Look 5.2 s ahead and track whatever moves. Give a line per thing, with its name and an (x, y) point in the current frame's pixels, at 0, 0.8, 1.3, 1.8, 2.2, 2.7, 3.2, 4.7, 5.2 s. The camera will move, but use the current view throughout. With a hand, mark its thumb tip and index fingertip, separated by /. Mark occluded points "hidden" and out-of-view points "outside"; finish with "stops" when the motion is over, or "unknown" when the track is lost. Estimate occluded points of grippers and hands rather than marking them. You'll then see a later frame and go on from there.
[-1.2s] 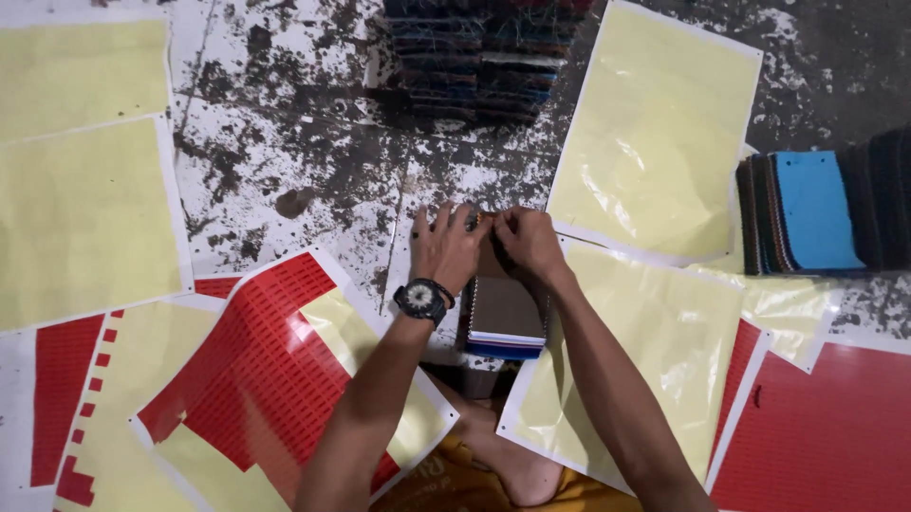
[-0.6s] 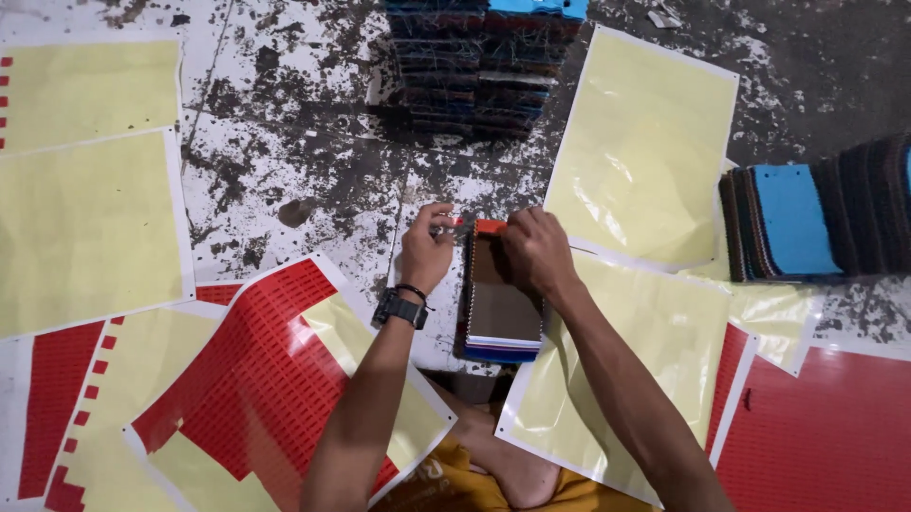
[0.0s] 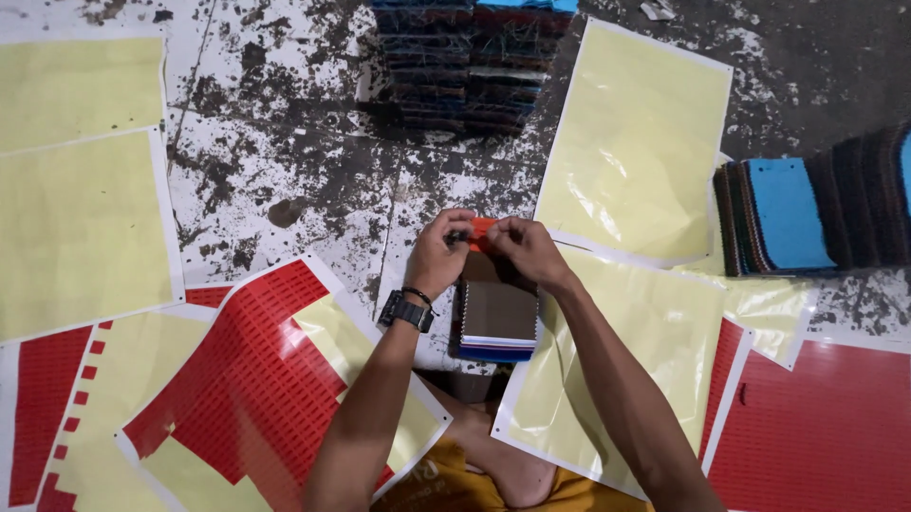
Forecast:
left hand: (460, 246)/(476, 217) (463, 229)/(474, 224) (448, 229)/(462, 200) (454, 234)/(469, 203) (454, 225)/(470, 204) (459, 226)/(470, 223) (449, 234)/(466, 212) (466, 237)/(476, 234) (461, 241)/(474, 228)
right hand: (488, 238)/(486, 238) (492, 229)/(493, 225) (505, 229)/(504, 218) (493, 234)/(491, 230) (497, 231)/(488, 230) (486, 224)/(488, 224) (500, 230)/(501, 225) (492, 235)/(494, 238) (501, 233)/(501, 225)

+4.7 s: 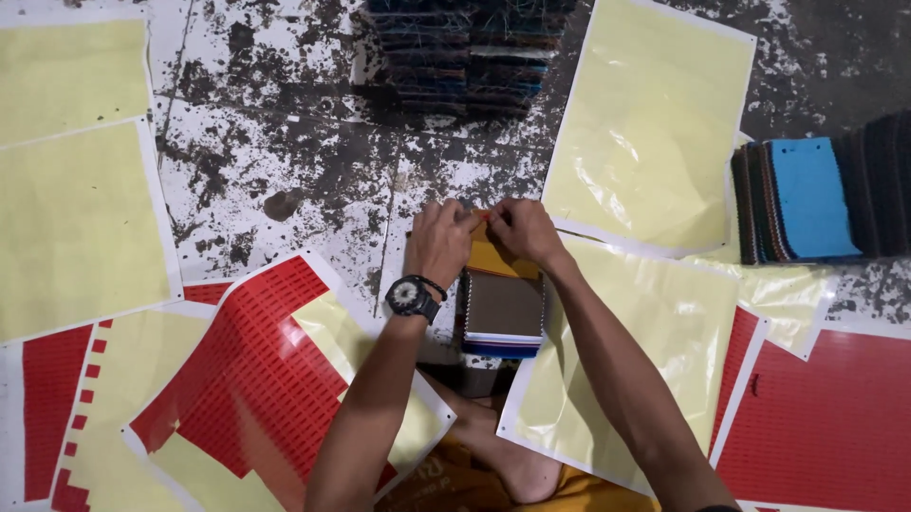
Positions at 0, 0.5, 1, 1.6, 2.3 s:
left hand: (463, 225)/(474, 221) (458, 229)/(471, 216) (453, 198)/(464, 188) (444, 193)/(447, 189) (460, 224)/(470, 222)
right hand: (489, 223)/(492, 225) (499, 220)/(499, 211) (490, 254)/(487, 243) (494, 229)/(487, 230) (492, 226)/(495, 212)

